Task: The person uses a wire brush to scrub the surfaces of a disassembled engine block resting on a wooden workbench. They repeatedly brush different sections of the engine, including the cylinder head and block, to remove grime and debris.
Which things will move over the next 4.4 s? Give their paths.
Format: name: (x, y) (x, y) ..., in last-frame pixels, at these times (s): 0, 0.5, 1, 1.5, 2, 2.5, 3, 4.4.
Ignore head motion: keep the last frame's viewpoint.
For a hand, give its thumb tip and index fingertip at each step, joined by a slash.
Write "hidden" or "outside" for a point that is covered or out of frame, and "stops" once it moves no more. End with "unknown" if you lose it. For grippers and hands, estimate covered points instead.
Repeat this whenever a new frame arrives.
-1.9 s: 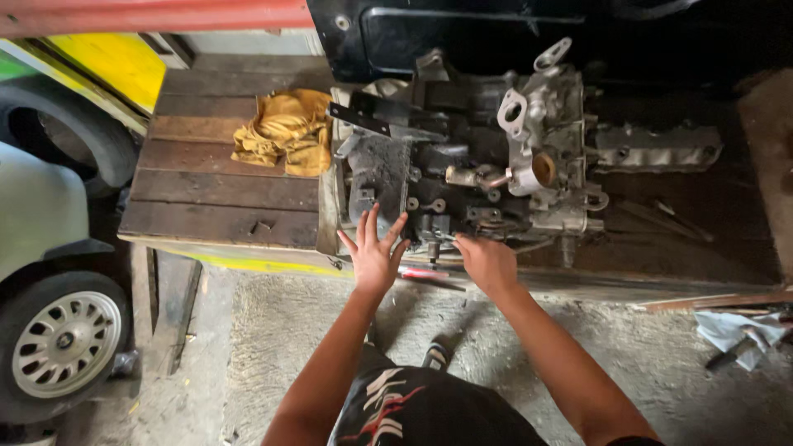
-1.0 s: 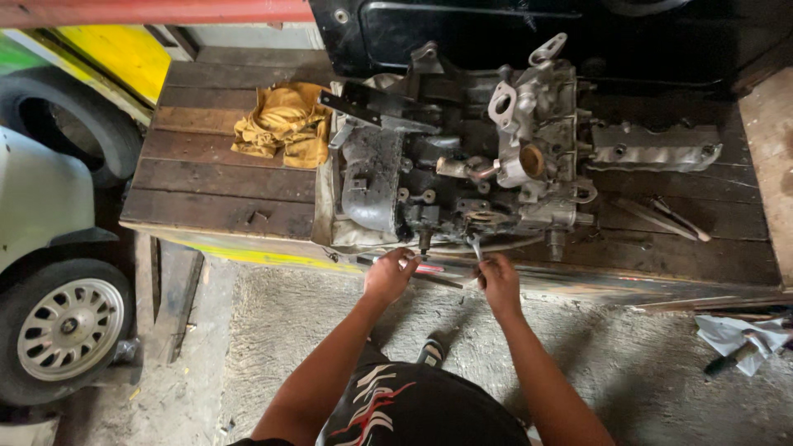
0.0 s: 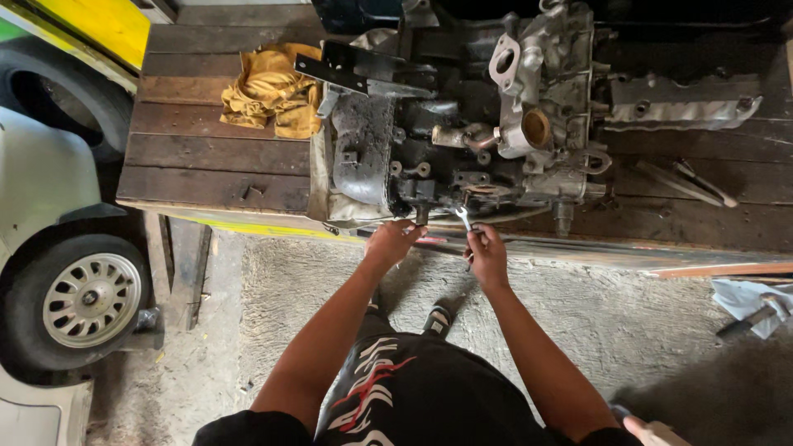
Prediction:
silver combination wrench: (468, 228) (467, 222) (483, 215) (466, 220) (473, 220) (477, 218) (475, 220) (465, 219)
right hand: (471, 234)/(471, 230) (467, 225)/(465, 222) (483, 217)/(490, 211) (467, 227)/(461, 233) (474, 227)/(470, 227) (475, 221)/(477, 221) (471, 223)/(469, 222) (465, 220)/(460, 234)

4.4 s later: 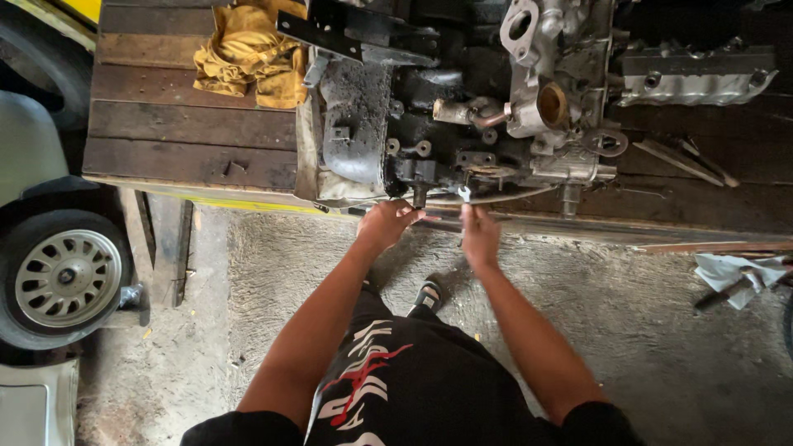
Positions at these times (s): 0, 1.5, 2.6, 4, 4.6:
silver combination wrench: (467, 203) (472, 206) (486, 193) (470, 201) (476, 207)
left hand: (424, 214)/(411, 213) (426, 218)/(413, 218) (425, 216)/(412, 216) (421, 234)/(430, 214) (422, 226)/(409, 224)
right hand: (468, 205)/(462, 218) (474, 211)/(474, 214) (478, 197)/(491, 197) (471, 202)/(496, 223) (472, 216)/(489, 224)

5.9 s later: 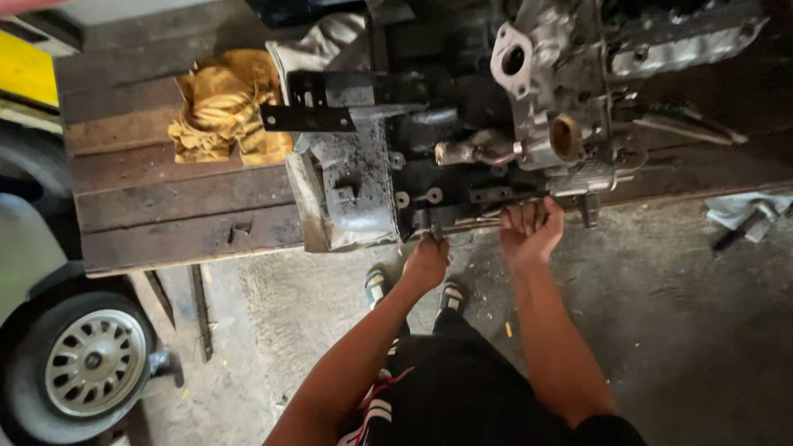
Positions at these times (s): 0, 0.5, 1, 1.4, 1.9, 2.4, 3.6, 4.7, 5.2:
silver combination wrench: (506, 213) (500, 218) (490, 222) (496, 223) (499, 231) (501, 237) (506, 239) (509, 261) (548, 308)
left hand: (445, 246)/(434, 247) (445, 247)/(434, 246) (442, 245)/(436, 247) (440, 245)/(428, 246) (443, 247)/(438, 248) (438, 253)/(438, 244) (441, 248)/(427, 249) (434, 239)/(425, 237) (429, 262)/(414, 244)
right hand: (549, 199)/(542, 228) (548, 203)/(538, 227) (542, 202)/(539, 230) (541, 204)/(538, 231) (544, 209)/(538, 234) (544, 214)/(539, 239) (538, 213)/(539, 232) (513, 252)/(506, 258) (546, 312)/(538, 297)

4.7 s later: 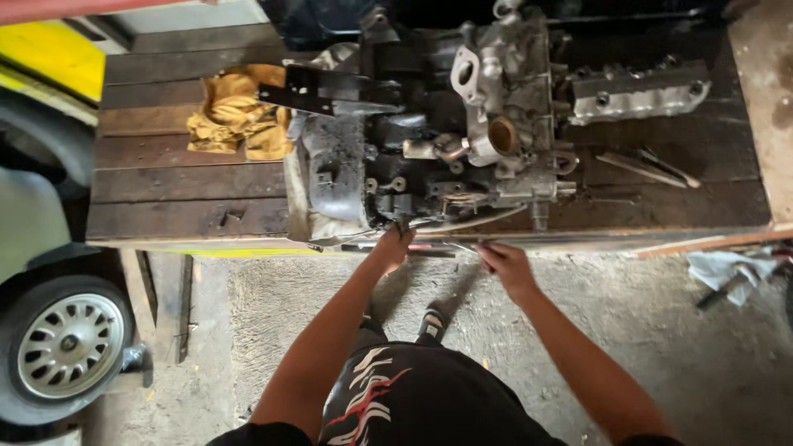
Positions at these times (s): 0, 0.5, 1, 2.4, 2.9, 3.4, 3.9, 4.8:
silver combination wrench: (471, 249) (502, 299) (531, 269) (600, 186) (606, 197) stops
wooden-handled wire brush: (641, 170) (641, 170) (641, 170) (641, 170) (621, 163) (655, 149) (679, 113) (386, 190)
left hand: (413, 232)/(406, 232) (404, 249)/(394, 235) (420, 278)/(422, 270) (559, 212)/(545, 194) (560, 200)/(548, 176) (602, 169)/(589, 137) (596, 206)/(596, 175) (344, 227)/(318, 206)
right hand: (480, 249)/(475, 255) (506, 309)/(502, 297) (534, 287)/(538, 287) (588, 211)/(587, 207) (606, 207)/(610, 194) (638, 195)/(648, 182) (635, 165)/(632, 150) (450, 216)/(451, 174)

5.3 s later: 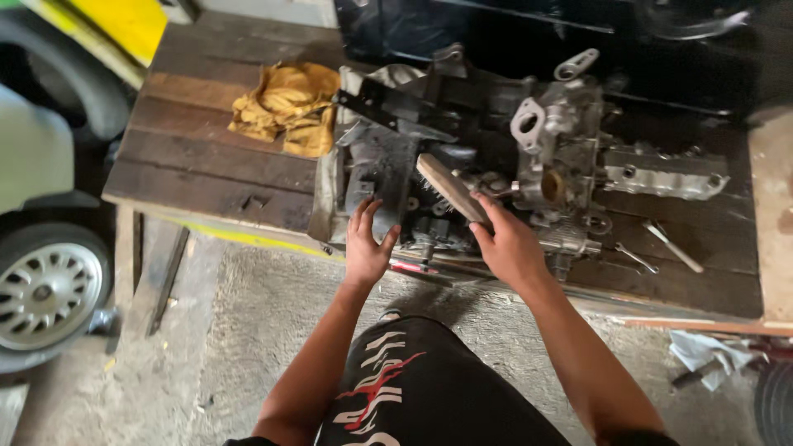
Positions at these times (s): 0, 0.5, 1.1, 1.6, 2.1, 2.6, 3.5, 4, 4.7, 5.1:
wooden-handled wire brush: (454, 193) (459, 188) (463, 195) (441, 206) (447, 197) (450, 197) (393, 175) (368, 180) (402, 182) (393, 180)
left hand: (397, 228)/(379, 201) (395, 217)/(378, 188) (403, 219)/(364, 184) (404, 217)/(361, 184) (400, 218)/(368, 186) (367, 217)/(348, 197) (343, 178)/(347, 142) (338, 170)/(345, 137) (349, 180)/(349, 145) (335, 185)/(332, 154)
right hand: (471, 225)/(477, 190) (470, 222)/(482, 190) (481, 217)/(476, 194) (472, 228)/(465, 206) (473, 225)/(467, 197) (470, 224)/(468, 191) (395, 216)/(404, 185) (380, 214)/(387, 188) (394, 226)/(407, 198) (399, 220)/(402, 187)

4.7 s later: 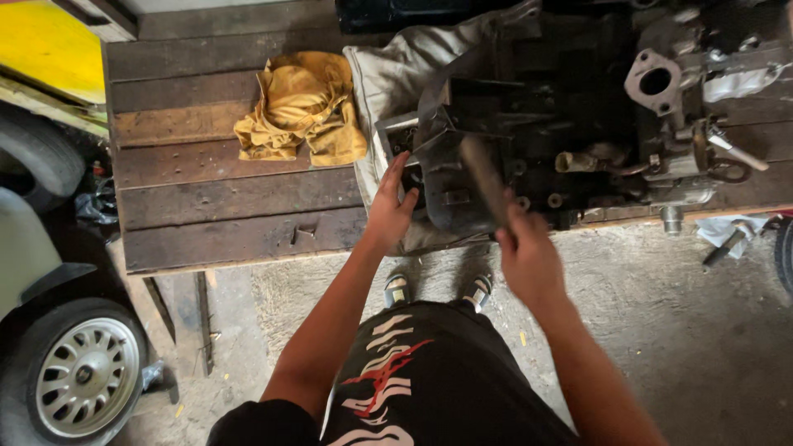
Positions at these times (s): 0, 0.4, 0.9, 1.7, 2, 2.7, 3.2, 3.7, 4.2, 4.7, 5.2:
wooden-handled wire brush: (487, 182) (479, 183) (464, 199) (486, 211) (478, 211) (455, 195) (489, 184) (467, 181) (478, 165) (455, 198) (489, 174)
left hand: (415, 190)/(406, 150) (396, 198)/(383, 163) (411, 184)/(407, 146) (415, 199)/(412, 149) (414, 196)/(410, 145) (411, 191)/(411, 147) (407, 191)/(416, 149) (412, 195)/(413, 149) (414, 196)/(411, 149) (416, 199)/(414, 149) (415, 203)/(414, 148)
right hand: (494, 235)/(501, 201) (503, 229)/(497, 191) (493, 242)/(491, 213) (495, 255)/(508, 210) (490, 250)/(499, 211) (479, 236)/(481, 201) (502, 232)/(502, 201) (500, 215)/(490, 181) (508, 217)/(492, 180) (485, 237)/(489, 204) (494, 222)/(508, 194)

